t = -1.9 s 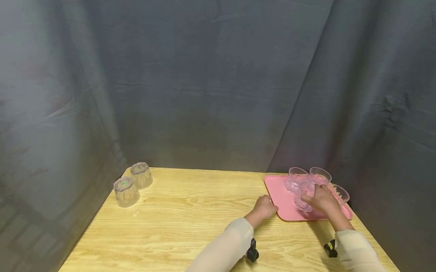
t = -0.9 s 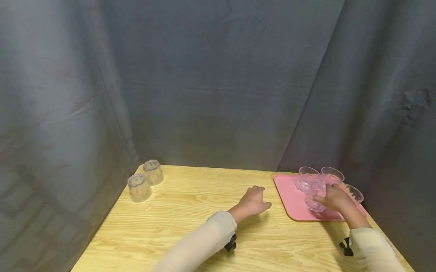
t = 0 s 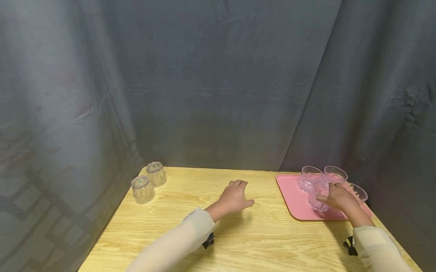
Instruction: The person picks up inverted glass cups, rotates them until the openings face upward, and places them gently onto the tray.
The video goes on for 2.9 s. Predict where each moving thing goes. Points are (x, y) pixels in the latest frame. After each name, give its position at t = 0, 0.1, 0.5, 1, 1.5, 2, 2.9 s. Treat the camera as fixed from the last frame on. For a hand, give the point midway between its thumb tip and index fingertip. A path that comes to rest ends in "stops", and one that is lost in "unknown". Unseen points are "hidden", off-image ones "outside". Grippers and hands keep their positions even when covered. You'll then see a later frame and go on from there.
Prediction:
left hand: (254, 194) (250, 193) (239, 192) (227, 189) (214, 187) (199, 185) (164, 184)

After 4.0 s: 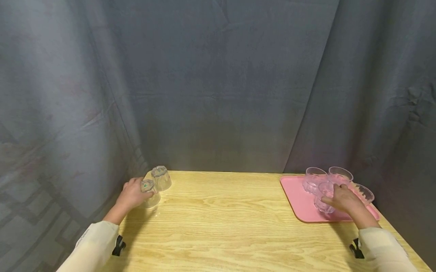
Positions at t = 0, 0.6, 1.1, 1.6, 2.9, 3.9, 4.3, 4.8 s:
clear faceted glass cup: (150, 193) (150, 193) (150, 193) (150, 193) (150, 192) (151, 190) (154, 189) (160, 187)

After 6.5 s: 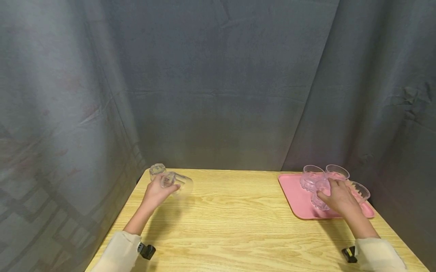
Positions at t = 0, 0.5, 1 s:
right hand: (330, 187) (325, 187) (318, 189)

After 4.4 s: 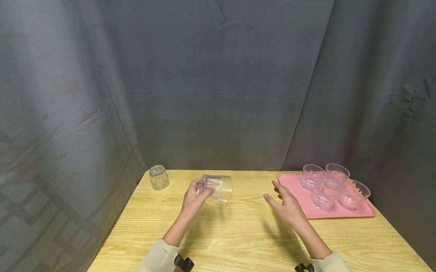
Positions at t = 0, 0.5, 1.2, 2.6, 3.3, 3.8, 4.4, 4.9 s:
clear faceted glass cup: (215, 187) (218, 187) (223, 187) (235, 186) (239, 186) (242, 186) (245, 187) (247, 187)
left hand: (210, 185) (212, 184) (216, 185) (227, 184) (231, 183) (235, 184) (238, 186) (242, 186)
right hand: (274, 189) (270, 188) (265, 189) (257, 188) (256, 187) (256, 187) (259, 187) (260, 186)

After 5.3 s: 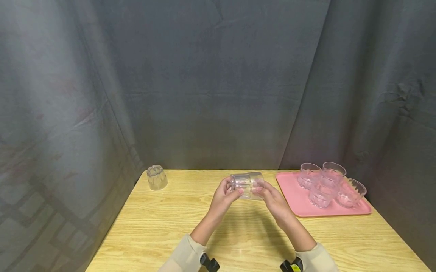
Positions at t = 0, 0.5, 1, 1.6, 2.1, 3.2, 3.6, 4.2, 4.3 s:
clear faceted glass cup: (247, 186) (250, 186) (255, 185) (260, 185) (264, 184) (278, 181) (282, 178) (287, 176) (287, 176)
left hand: (242, 185) (245, 186) (250, 188) (251, 187) (253, 187) (264, 187) (265, 188) (272, 191) (273, 192)
right hand: (260, 186) (261, 185) (269, 183) (275, 181) (279, 180) (292, 175) (298, 173) (301, 171) (302, 170)

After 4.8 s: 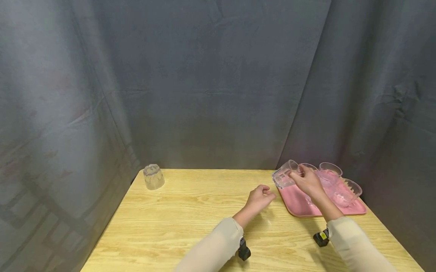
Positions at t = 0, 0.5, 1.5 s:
left hand: (277, 194) (279, 194) (285, 197)

